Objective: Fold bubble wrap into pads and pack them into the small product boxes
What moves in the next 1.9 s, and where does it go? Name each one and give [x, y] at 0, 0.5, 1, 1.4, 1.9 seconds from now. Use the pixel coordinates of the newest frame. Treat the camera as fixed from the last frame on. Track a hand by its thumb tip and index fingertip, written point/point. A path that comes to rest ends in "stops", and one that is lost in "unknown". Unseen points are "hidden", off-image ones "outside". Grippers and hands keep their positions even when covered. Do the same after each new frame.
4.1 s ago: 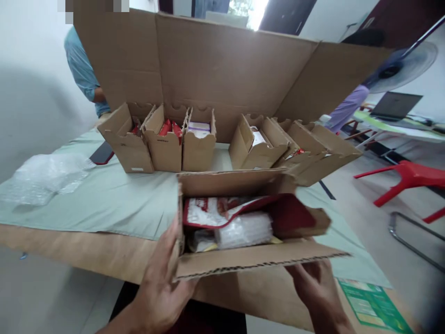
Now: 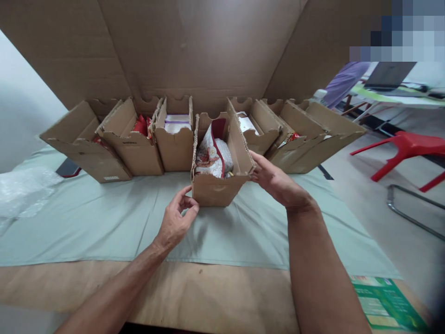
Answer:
cardboard box with white and maroon pouch: [219, 165] [216, 153] [212, 140] [200, 130] [200, 130]
left hand: [197, 205]/[192, 188] [204, 215]/[195, 180] [201, 211]/[197, 185] [198, 207]/[195, 187] [179, 191]/[176, 183]
right hand: [270, 183]/[241, 150] [223, 168]/[225, 162] [224, 155]/[230, 166] [195, 169]/[190, 156] [179, 140]/[175, 126]

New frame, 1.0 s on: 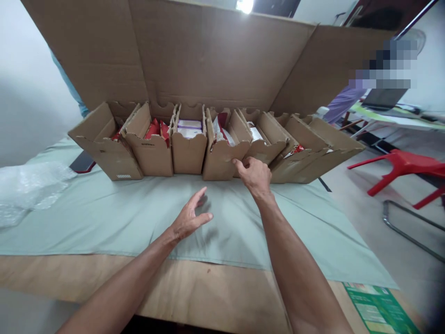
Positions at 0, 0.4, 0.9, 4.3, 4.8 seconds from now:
cardboard box with white and maroon pouch: [225, 148] [226, 125] stops
cardboard box with white and purple cartons: [189, 141] [189, 141] [189, 141] [229, 170] [216, 175]
clear bubble wrap sheet: [33, 187] [33, 187] [33, 187] [30, 176] [96, 203]
left hand: [211, 214]/[207, 189] [208, 210]/[204, 190] [190, 193]/[186, 185] [37, 189]/[38, 179] [53, 195]/[52, 198]
right hand: [234, 162]/[239, 173] [207, 173]/[202, 161] [195, 146]/[191, 133] [239, 199]/[242, 196] [250, 218]/[248, 214]

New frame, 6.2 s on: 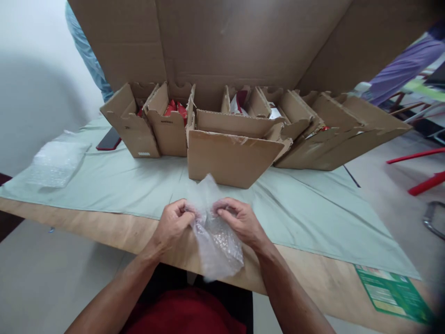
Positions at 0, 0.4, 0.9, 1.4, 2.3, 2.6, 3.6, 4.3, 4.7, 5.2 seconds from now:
clear bubble wrap sheet: [216, 230] [206, 228] [207, 227] [215, 228] [209, 226] [211, 225] [209, 229] [212, 206] stops
left hand: [199, 214]/[197, 216] [194, 244]/[191, 250] [165, 241]/[164, 254] [200, 228]/[205, 210] [199, 230]/[201, 209] [196, 236]/[200, 217] [184, 264]/[196, 240] [182, 199]/[184, 198] [185, 197]/[184, 185] [190, 221]/[197, 213]
right hand: [217, 212]/[210, 212] [218, 193]/[210, 190] [240, 203]/[237, 194] [242, 205]/[235, 192] [219, 225]/[216, 207] [229, 231]/[221, 214] [241, 269]/[227, 261] [239, 209]/[239, 194] [237, 206]/[238, 193] [241, 217]/[234, 216]

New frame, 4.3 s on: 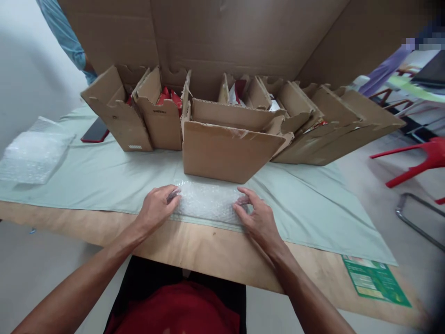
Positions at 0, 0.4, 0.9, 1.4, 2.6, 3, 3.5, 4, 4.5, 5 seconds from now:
clear bubble wrap sheet: [209, 202] [207, 200] [210, 202] [207, 201] [215, 209] [212, 215] [240, 94] [235, 125] [240, 126] [234, 123]
left hand: [178, 196]/[180, 194] [180, 194]/[179, 181] [185, 218]/[192, 210] [181, 190]/[183, 180] [181, 201]/[190, 199] [170, 200]/[182, 200] [201, 112]/[208, 88] [206, 113]/[205, 122] [206, 111]/[206, 114] [202, 131]/[191, 111]
right hand: [236, 205]/[236, 190] [234, 202]/[235, 189] [238, 214]/[231, 212] [232, 200]/[231, 200] [241, 206]/[233, 207] [252, 217]/[239, 214] [293, 104]/[274, 99] [274, 126]/[259, 133] [289, 119]/[273, 120] [263, 142]/[274, 125]

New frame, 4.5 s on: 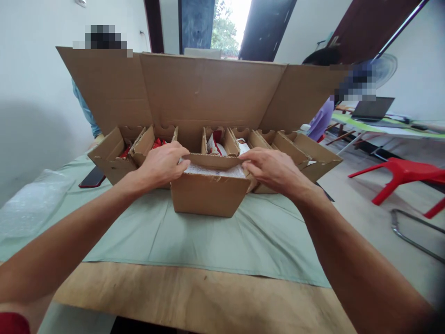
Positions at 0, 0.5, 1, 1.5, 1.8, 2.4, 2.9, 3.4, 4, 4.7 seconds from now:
cardboard box with white and purple cartons: [210, 186] [208, 185] [210, 201] [210, 193] [175, 198] [168, 212] [169, 204] [180, 191] [189, 158] [180, 146]
clear bubble wrap sheet: [214, 171] [210, 168] [209, 191] [210, 178] [176, 180] [172, 197] [174, 188] [180, 180] [190, 142] [188, 140]
left hand: [185, 163]/[187, 163] [183, 177]/[175, 160] [172, 211]/[166, 188] [159, 205]/[150, 177] [133, 213]/[125, 186] [157, 259]/[123, 226] [191, 272]/[165, 238] [199, 255]/[181, 224] [200, 195]/[196, 174] [177, 222]/[179, 213]
right hand: [247, 166]/[237, 165] [232, 183]/[241, 168] [241, 213]/[248, 189] [243, 203]/[254, 174] [210, 205]/[217, 178] [207, 193]/[207, 177] [195, 171]/[199, 160] [204, 182]/[198, 181] [210, 184]/[208, 181] [175, 175]/[176, 163]

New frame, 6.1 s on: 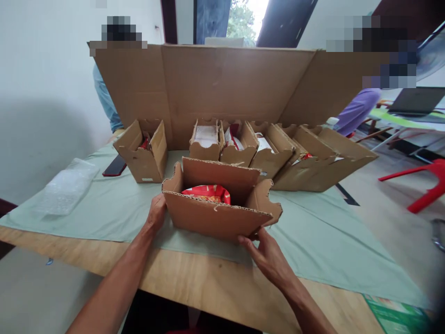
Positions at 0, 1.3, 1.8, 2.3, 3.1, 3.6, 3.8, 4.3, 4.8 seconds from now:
cardboard box with red snack packets: [217, 200] [225, 177] stops
clear bubble wrap sheet: [68, 187] [68, 187] [61, 187] [94, 196] [212, 237] [220, 243] [221, 244] [226, 240] [225, 271]
left hand: [171, 191]/[171, 194] [164, 197]/[164, 185] [53, 202]/[38, 196] [95, 215]/[99, 212] [220, 247]/[223, 235] [201, 224]/[211, 216] [205, 226]/[215, 218] [215, 252]/[215, 263] [212, 266]/[217, 261]
right hand: [240, 234]/[242, 232] [245, 208]/[247, 216] unknown

